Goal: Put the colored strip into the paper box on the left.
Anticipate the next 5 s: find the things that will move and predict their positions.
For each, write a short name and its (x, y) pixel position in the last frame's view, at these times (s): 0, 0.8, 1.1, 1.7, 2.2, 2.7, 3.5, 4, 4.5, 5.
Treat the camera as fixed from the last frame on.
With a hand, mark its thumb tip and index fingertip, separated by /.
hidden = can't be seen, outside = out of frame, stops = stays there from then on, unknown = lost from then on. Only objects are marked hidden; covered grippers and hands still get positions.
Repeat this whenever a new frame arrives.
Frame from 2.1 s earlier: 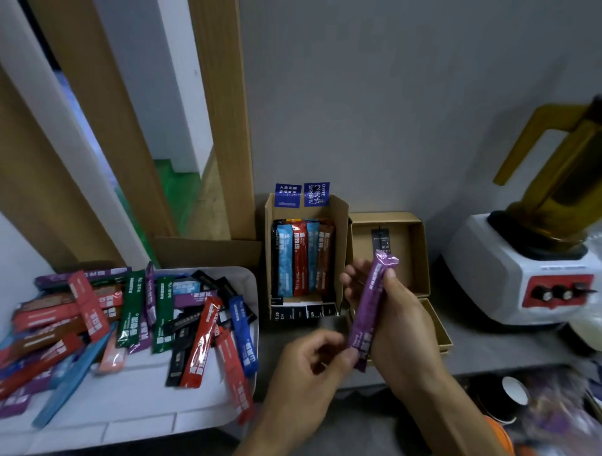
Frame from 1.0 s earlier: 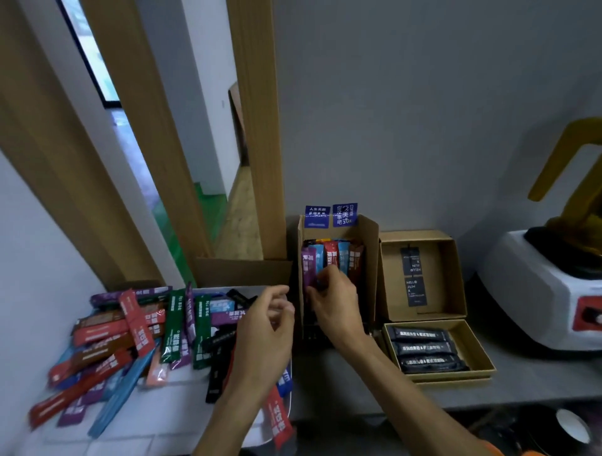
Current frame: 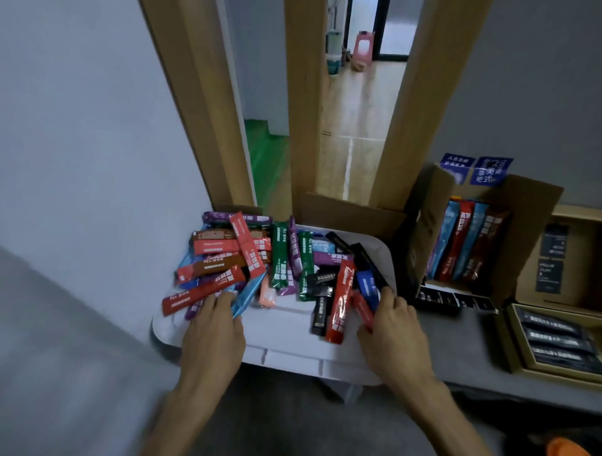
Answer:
light blue stick sachet: (246, 294) (230, 298) (219, 302) (215, 320) (205, 309) (297, 290) (540, 341) (482, 237) (499, 249) (574, 313)
brown stick sachet: (212, 266) hidden hidden (217, 304) (205, 296) (347, 290) outside outside outside outside
dark red stick sachet: (202, 291) (233, 281) (229, 289) (220, 306) (217, 295) (298, 267) (525, 316) (477, 242) (478, 240) (559, 295)
bunch of red stick sachets: (363, 309) (245, 224) (219, 246) (210, 259) (287, 250) (411, 319) outside outside outside outside
royal blue stick sachet: (369, 290) (181, 214) (145, 242) (147, 228) (151, 207) (411, 241) outside outside outside outside
left hand: (243, 320)/(235, 297) (220, 301)/(227, 269) (220, 318)/(217, 293) (223, 354)/(211, 311) (216, 306)/(207, 274) (297, 298)/(294, 279) (544, 354)/(536, 349) (492, 255)/(470, 238) (485, 261)/(479, 233) (549, 316)/(556, 289)
right hand: (366, 329)/(385, 293) (237, 243)/(250, 234) (220, 265)/(223, 245) (220, 269)/(220, 252) (258, 249)/(266, 244) (382, 289)/(387, 280) outside/(576, 304) outside outside/(591, 330) (596, 294)/(597, 281)

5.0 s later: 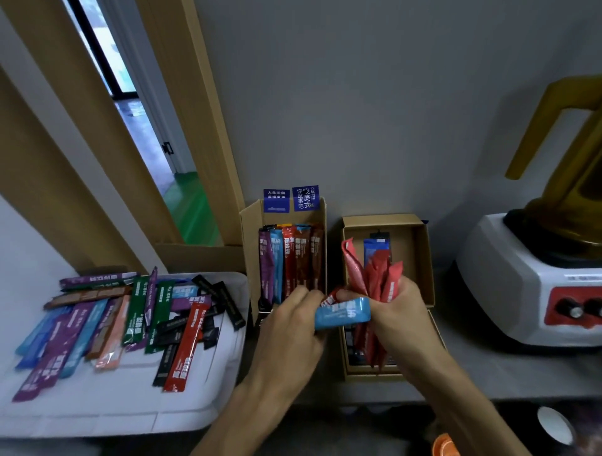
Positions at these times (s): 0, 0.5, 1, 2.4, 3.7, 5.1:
light blue stick sachet: (339, 314) (306, 308) (289, 257) (299, 270) stops
dark red stick sachet: (330, 300) (335, 291) (287, 246) (288, 242) hidden hidden
bunch of red stick sachets: (373, 296) (382, 285) (392, 309) (396, 329) (398, 370) (393, 369)
royal blue stick sachet: (376, 249) (390, 233) (401, 258) (413, 277) (394, 306) (394, 302)
red stick sachet: hidden hidden hidden hidden (331, 319) (280, 255)
left hand: (332, 320)/(332, 295) (324, 311)/(321, 295) (290, 273)/(281, 255) (310, 268)/(306, 247) (324, 290)/(329, 264) (300, 283)/(297, 272)
right hand: (339, 295)/(345, 283) (352, 274)/(357, 266) (362, 291)/(368, 283) (367, 309)/(380, 296) (359, 362)/(361, 340) (362, 346)/(363, 332)

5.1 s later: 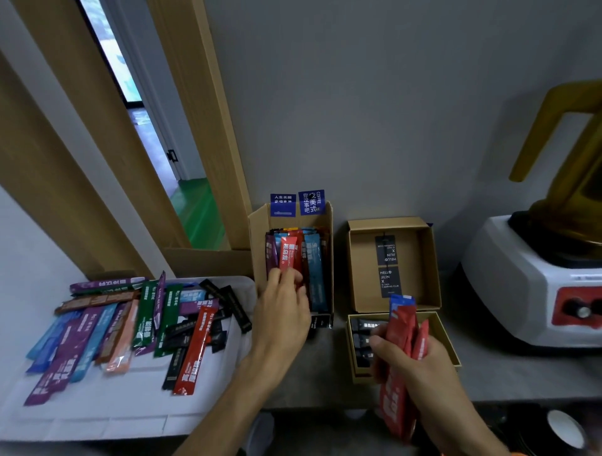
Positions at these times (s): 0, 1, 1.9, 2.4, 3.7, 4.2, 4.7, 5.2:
bunch of red stick sachets: (402, 369) (398, 373) (402, 343) (383, 327) (372, 374) (381, 375) (394, 364) (395, 354)
royal blue stick sachet: (402, 303) (384, 316) (413, 280) (380, 274) (350, 331) (335, 325) (325, 321) (284, 276)
red stick sachet: (289, 257) (282, 267) stops
red stick sachet: hidden (340, 312) (347, 320) (299, 269) (304, 266) stops
left hand: (307, 285)/(304, 274) (323, 288)/(322, 277) (329, 321)/(337, 310) (299, 277)/(299, 277) (337, 300)/(342, 299) (302, 286)/(313, 293) (294, 304)/(296, 293) (283, 290)/(281, 286)
right hand: (371, 346)/(371, 333) (367, 341)/(357, 331) (373, 318)/(380, 302) (358, 298)/(357, 288) (347, 347)/(335, 336) (356, 353)/(348, 334) (374, 331)/(370, 322) (370, 325)/(365, 308)

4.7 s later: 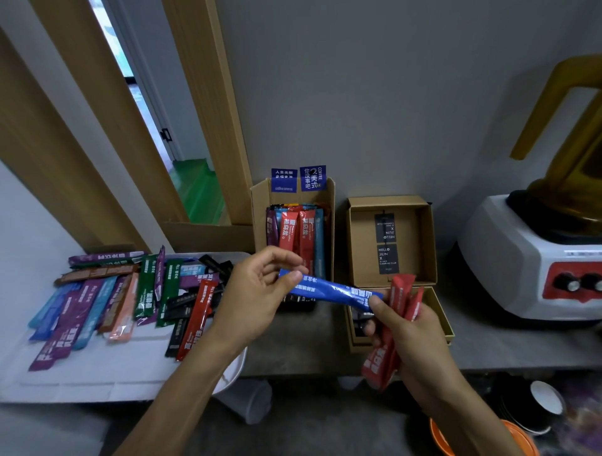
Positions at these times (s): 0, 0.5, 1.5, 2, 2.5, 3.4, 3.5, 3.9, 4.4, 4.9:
bunch of red stick sachets: (392, 331) (395, 320) (405, 315) hidden hidden hidden hidden hidden hidden hidden
royal blue stick sachet: (327, 291) (287, 249) (267, 243) stops
red stick sachet: hidden hidden hidden (353, 299) (311, 279) (322, 244) stops
red stick sachet: hidden hidden hidden (414, 323) (389, 340) (396, 317) (388, 304) (331, 301) (289, 261) (288, 223)
left hand: (297, 274)/(299, 263) (285, 262)/(284, 258) (337, 291)/(338, 288) (327, 299)/(333, 296) (299, 267)/(291, 257) (321, 274)/(317, 253) (327, 293)/(325, 286) (287, 312)/(293, 312) (286, 240)/(284, 221) (304, 264)/(297, 224)
right hand: (374, 301)/(370, 293) (371, 294)/(366, 278) (411, 278)/(383, 276) (388, 299)/(380, 294) (355, 315)/(349, 308) (405, 282)/(388, 289) (402, 275)/(381, 276) (355, 283)/(349, 283) (317, 331)/(315, 329) (338, 329)/(332, 332)

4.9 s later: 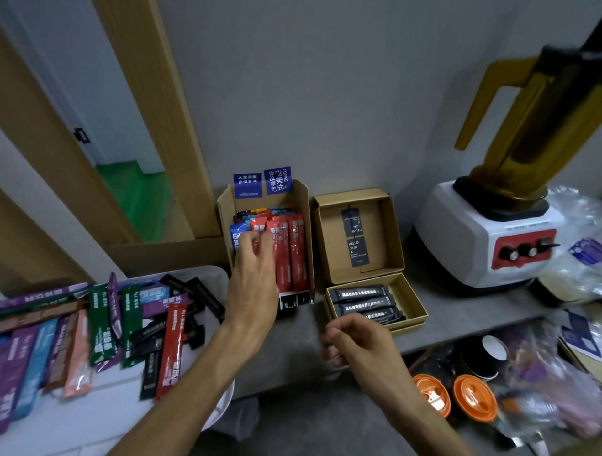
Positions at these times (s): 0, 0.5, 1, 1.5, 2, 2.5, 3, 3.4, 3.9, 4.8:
red stick sachet: (261, 230) (264, 253) stops
peach stick sachet: (80, 354) (80, 354) (80, 354) (52, 380) outside outside outside (31, 373) (247, 364) (282, 256)
bunch of mixed-color stick sachets: hidden hidden (161, 347) (99, 295) (76, 313) (62, 327) (80, 332) (126, 332) (330, 329) (363, 349)
light blue stick sachet: (35, 368) (35, 368) (35, 368) (35, 368) (35, 368) (35, 368) (55, 365) (91, 375) (300, 378) (340, 392)
purple stick sachet: hidden hidden hidden hidden hidden hidden (80, 368) (122, 365) (323, 366) (358, 393)
brown stick sachet: hidden (60, 347) (60, 347) (60, 347) (60, 347) (78, 331) (99, 312) (119, 295) (315, 293) (351, 319)
left hand: (284, 271)/(272, 231) (256, 292)/(255, 249) (80, 376)/(59, 363) (49, 414)/(30, 398) outside outside outside (37, 397)/(36, 386) (239, 367)/(247, 364) (284, 256)/(280, 246)
right hand: (331, 332)/(325, 337) (316, 337)/(312, 345) (146, 354)/(165, 323) (69, 323)/(118, 297) (51, 322)/(82, 311) (33, 333)/(63, 317) (59, 327)/(54, 325) (84, 317)/(89, 309) (290, 318)/(294, 301) (332, 340)/(336, 327)

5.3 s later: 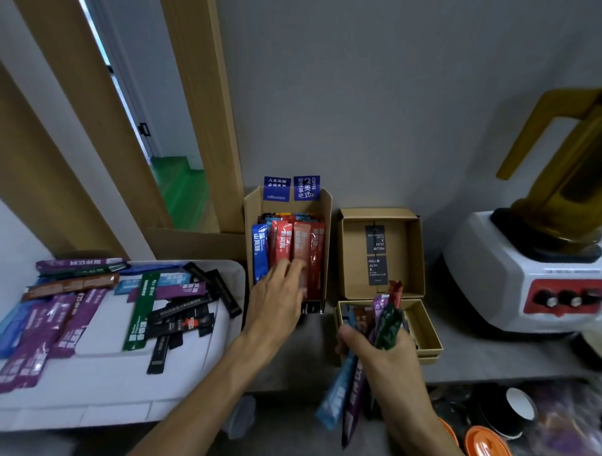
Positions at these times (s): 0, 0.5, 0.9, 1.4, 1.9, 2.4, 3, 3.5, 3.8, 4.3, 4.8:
bunch of mixed-color stick sachets: (371, 350) (393, 317) (395, 328) (374, 341) (381, 367) (396, 349) (409, 331) (381, 339) (370, 344) (372, 360) (379, 349)
light blue stick sachet: (338, 390) (351, 319) (320, 317) (305, 320) (313, 269) (315, 263) stops
purple stick sachet: (356, 390) (369, 333) (381, 358) (352, 370) (362, 396) (377, 368) (330, 333) (298, 314) (280, 297) (287, 261) (287, 243)
brown stick sachet: (358, 318) (393, 280) (369, 333) (346, 346) (359, 370) (361, 354) (375, 363) (345, 368) (342, 368) (349, 380) (347, 362)
left hand: (307, 288)/(304, 262) (339, 347)/(336, 337) (291, 335)/(297, 329) (278, 325)/(281, 310) (313, 239)/(315, 221) (322, 291)/(319, 267) (294, 340)/(303, 346) (248, 292)/(244, 281) (256, 281)/(263, 278) (292, 255)/(287, 220) (300, 295)/(296, 258)
right hand: (342, 329)/(345, 323) (375, 286)/(363, 275) (370, 293)/(368, 290) (346, 316)/(353, 307) (355, 339)/(361, 333) (388, 311)/(377, 313) (376, 303)/(372, 306) (342, 335)/(356, 315) (332, 342)/(338, 328) (340, 353)/(343, 345) (368, 317)/(357, 313)

